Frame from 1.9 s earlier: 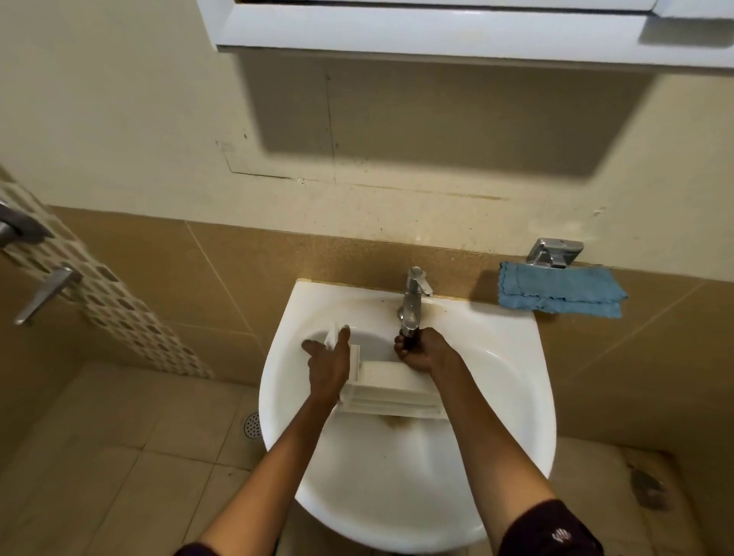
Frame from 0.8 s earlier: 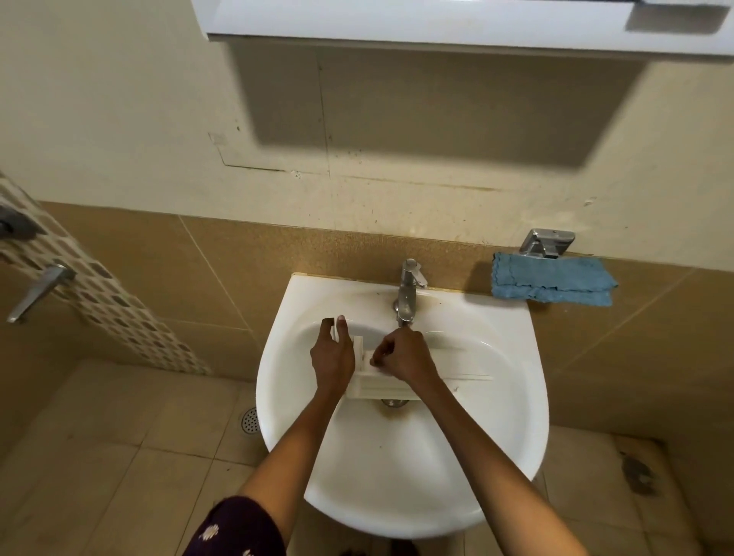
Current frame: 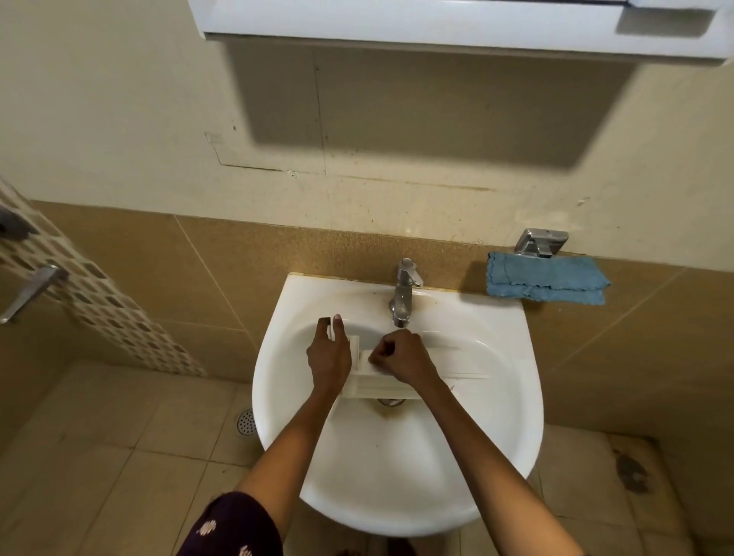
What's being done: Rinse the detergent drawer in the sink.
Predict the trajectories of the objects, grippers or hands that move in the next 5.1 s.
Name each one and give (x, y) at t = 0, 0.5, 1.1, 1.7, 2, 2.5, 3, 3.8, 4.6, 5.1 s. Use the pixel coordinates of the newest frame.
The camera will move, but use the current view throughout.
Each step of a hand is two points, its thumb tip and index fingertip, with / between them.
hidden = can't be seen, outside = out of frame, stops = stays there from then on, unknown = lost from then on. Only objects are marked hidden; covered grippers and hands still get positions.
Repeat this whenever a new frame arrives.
white plastic detergent drawer: (397, 375) (397, 372) (395, 371) (398, 373) (398, 373) (398, 373) (399, 373) (394, 392) (398, 411) (396, 415)
left hand: (334, 317)/(328, 314) (333, 316)/(334, 317) (335, 318)/(326, 314) (335, 316)/(328, 316) (334, 316)/(335, 318) (334, 315)/(331, 316) (335, 317)/(329, 315) (335, 343)/(338, 347) (331, 382)/(336, 366) (350, 381)/(329, 356)
right hand: (372, 355)/(375, 355) (432, 322)/(428, 318) (406, 331)/(400, 322) (396, 346)/(374, 334) (405, 353)/(414, 338) (408, 362)/(447, 342) (431, 360)/(479, 357) (406, 337)/(395, 328) (375, 388)/(369, 387) (373, 397)/(361, 392)

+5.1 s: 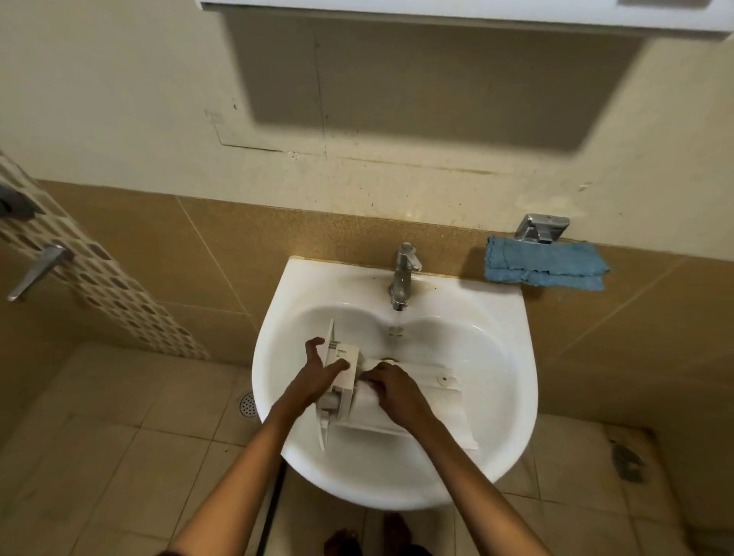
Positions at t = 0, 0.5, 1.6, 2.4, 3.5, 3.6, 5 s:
white plastic detergent drawer: (392, 395) (393, 396) (393, 389) (393, 389) (392, 387) (391, 385) (389, 376)
left hand: (348, 362)/(328, 338) (361, 370)/(330, 343) (360, 365)/(328, 344) (361, 362)/(328, 344) (361, 364)/(332, 345) (361, 364)/(330, 344) (354, 365)/(321, 335)
right hand: (370, 378)/(359, 374) (380, 382)/(372, 382) (374, 336)/(365, 336) (372, 364)/(362, 358) (402, 324)/(396, 316) stops

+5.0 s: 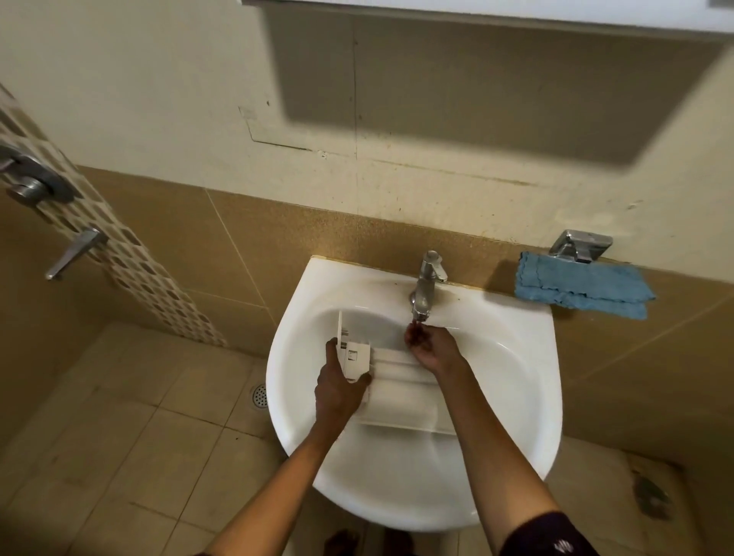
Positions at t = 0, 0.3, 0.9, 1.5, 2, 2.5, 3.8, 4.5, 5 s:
white plastic detergent drawer: (404, 387) (398, 374) (393, 373) (394, 374) (397, 373) (395, 371) (397, 375) (395, 377) (404, 369)
left hand: (369, 374)/(338, 339) (351, 354)/(330, 320) (327, 337)/(335, 321) (330, 337)/(336, 321) (330, 340)/(336, 322) (329, 342)/(336, 324) (331, 341)/(336, 324) (348, 304)/(351, 327) (336, 326)/(349, 327)
right hand: (417, 333)/(413, 324) (401, 340)/(400, 329) (343, 377)/(342, 369) (351, 344)/(370, 336) (417, 336)/(415, 322) (365, 322)/(348, 331) (337, 361)/(347, 326) (417, 337)/(409, 330) (430, 325)/(421, 313)

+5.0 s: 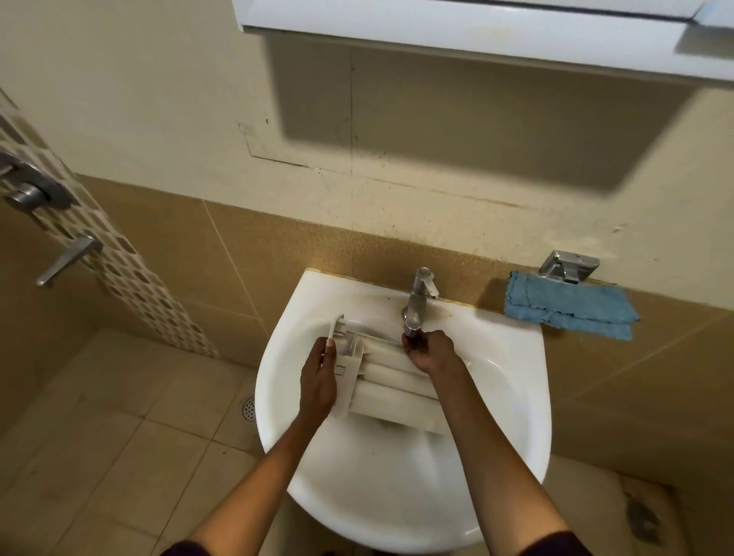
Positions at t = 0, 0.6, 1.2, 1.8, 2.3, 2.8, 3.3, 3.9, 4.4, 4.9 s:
white plastic detergent drawer: (395, 384) (395, 388) (389, 386) (383, 396) (391, 382) stops
left hand: (327, 340)/(341, 340) (327, 347)/(342, 351) (321, 351)/(330, 333) (328, 320)/(343, 331) (334, 328)/(339, 341) (335, 332)/(340, 353) (321, 332)/(330, 328) (322, 334)/(331, 327) (338, 335)/(334, 316) (334, 338)/(347, 334)
right hand: (421, 341)/(413, 328) (424, 340)/(424, 334) (362, 345)/(360, 336) (353, 366)/(359, 344) (420, 337)/(406, 333) (413, 338)/(407, 330) (436, 339)/(436, 331) (357, 331)/(355, 331) (435, 326)/(432, 316) (419, 338)/(410, 336)

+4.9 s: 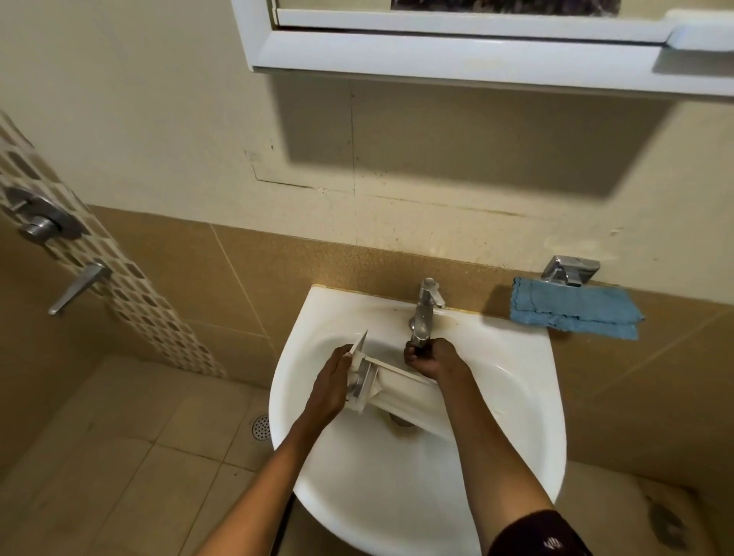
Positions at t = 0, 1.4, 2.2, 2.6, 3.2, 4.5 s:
white plastic detergent drawer: (401, 392) (410, 398) (395, 395) (377, 381) (389, 377) (379, 376)
left hand: (344, 353)/(357, 347) (349, 348)/(359, 363) (366, 340)/(361, 325) (381, 335)/(370, 314) (419, 345)/(407, 319) (360, 311)/(328, 313)
right hand: (427, 348)/(419, 347) (430, 387)/(433, 381) (443, 363)/(428, 361) (421, 355)/(413, 344) (445, 351)/(451, 345) (429, 323)/(416, 336)

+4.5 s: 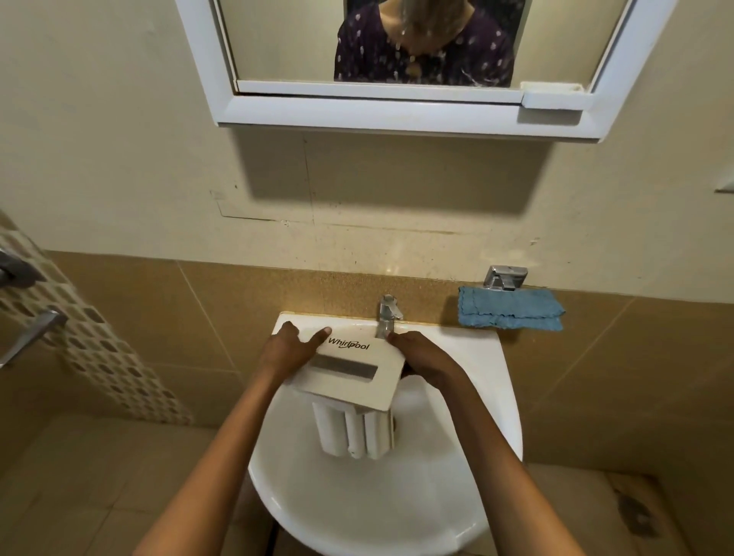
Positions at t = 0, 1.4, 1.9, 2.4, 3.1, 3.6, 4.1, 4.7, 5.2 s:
white plastic detergent drawer: (347, 387) (348, 386) (348, 387) (359, 380) (366, 382) stops
left hand: (325, 328)/(296, 334) (292, 336)/(291, 352) (290, 334)/(292, 350) (297, 341)/(299, 353) (312, 339)/(320, 342) (311, 339)/(325, 339) (326, 338)/(336, 338) (320, 334)/(334, 338) (318, 338)/(327, 341)

